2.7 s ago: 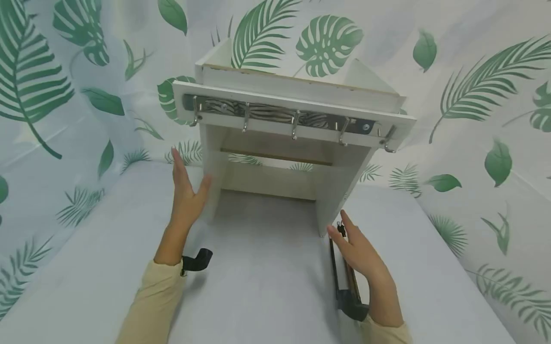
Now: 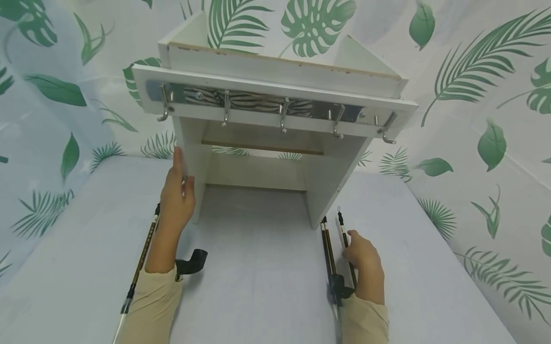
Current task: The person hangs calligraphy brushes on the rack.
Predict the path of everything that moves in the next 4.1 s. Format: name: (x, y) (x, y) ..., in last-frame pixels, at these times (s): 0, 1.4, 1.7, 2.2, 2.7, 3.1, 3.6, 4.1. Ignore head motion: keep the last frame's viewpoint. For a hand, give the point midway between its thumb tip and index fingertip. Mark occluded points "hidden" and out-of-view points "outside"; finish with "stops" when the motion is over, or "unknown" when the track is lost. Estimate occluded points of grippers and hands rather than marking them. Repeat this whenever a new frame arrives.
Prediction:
dark brown calligraphy brush with black ends: (348, 253) (368, 225) (378, 222) (378, 219) (373, 219) (372, 219) (370, 218) (366, 215)
right hand: (357, 243) (383, 206) (393, 206) (393, 204) (388, 204) (387, 204) (385, 203) (381, 202)

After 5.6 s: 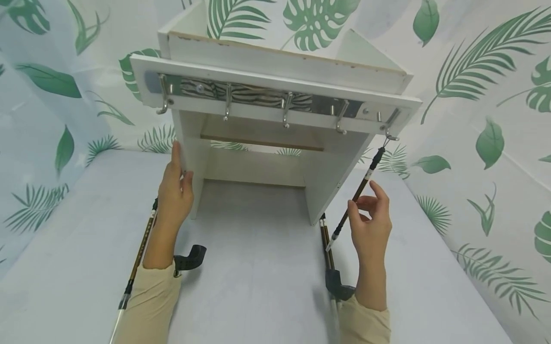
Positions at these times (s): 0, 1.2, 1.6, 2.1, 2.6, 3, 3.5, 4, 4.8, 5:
reddish-brown calligraphy brush: (329, 255) (329, 255) (329, 255) (329, 255) (334, 255) (337, 256) (338, 244) (343, 238) (353, 229) (354, 226)
right hand: (370, 192) (361, 208) (343, 227) (342, 239) (341, 243) (344, 238) (350, 225) (355, 218) (367, 204) (368, 204)

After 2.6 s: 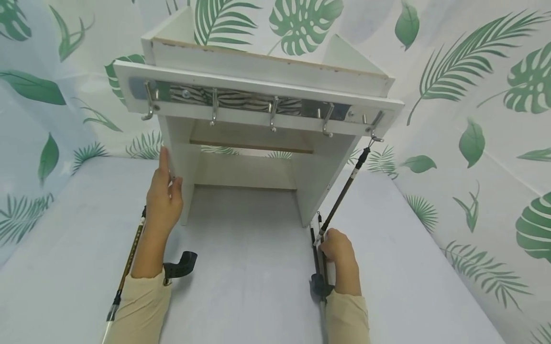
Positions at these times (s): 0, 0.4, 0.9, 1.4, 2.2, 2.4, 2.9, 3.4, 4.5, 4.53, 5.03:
reddish-brown calligraphy brush: (324, 255) (327, 256) (327, 245) (331, 238) (341, 229) (342, 226) (346, 223) (353, 221) (343, 213) (341, 212) (328, 210)
right hand: (333, 243) (335, 238) (341, 225) (345, 218) (356, 205) (358, 204) (363, 202) (370, 197) (360, 189) (359, 188) (343, 189)

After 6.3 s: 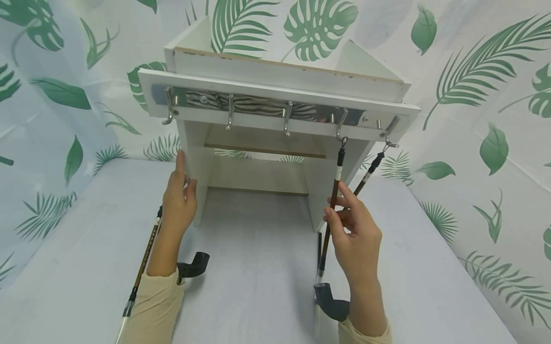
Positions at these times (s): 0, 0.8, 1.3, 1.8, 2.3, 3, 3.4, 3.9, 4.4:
reddish-brown calligraphy brush: (331, 214) (329, 214) (328, 212) (324, 207) (321, 201) (316, 187) stops
right hand: (342, 197) (339, 196) (338, 195) (335, 193) (331, 194) (332, 196) (339, 196) (344, 205) (346, 229)

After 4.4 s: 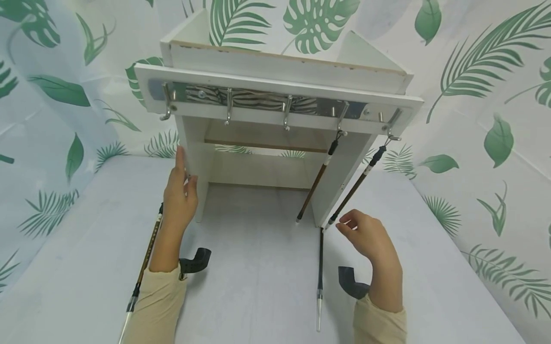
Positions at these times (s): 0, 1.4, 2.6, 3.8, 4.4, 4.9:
black calligraphy brush: (320, 261) (320, 261) (332, 255) (352, 228) (360, 213) (373, 207)
right hand: (348, 225) (329, 240) (339, 232) (366, 202) (379, 191) (400, 186)

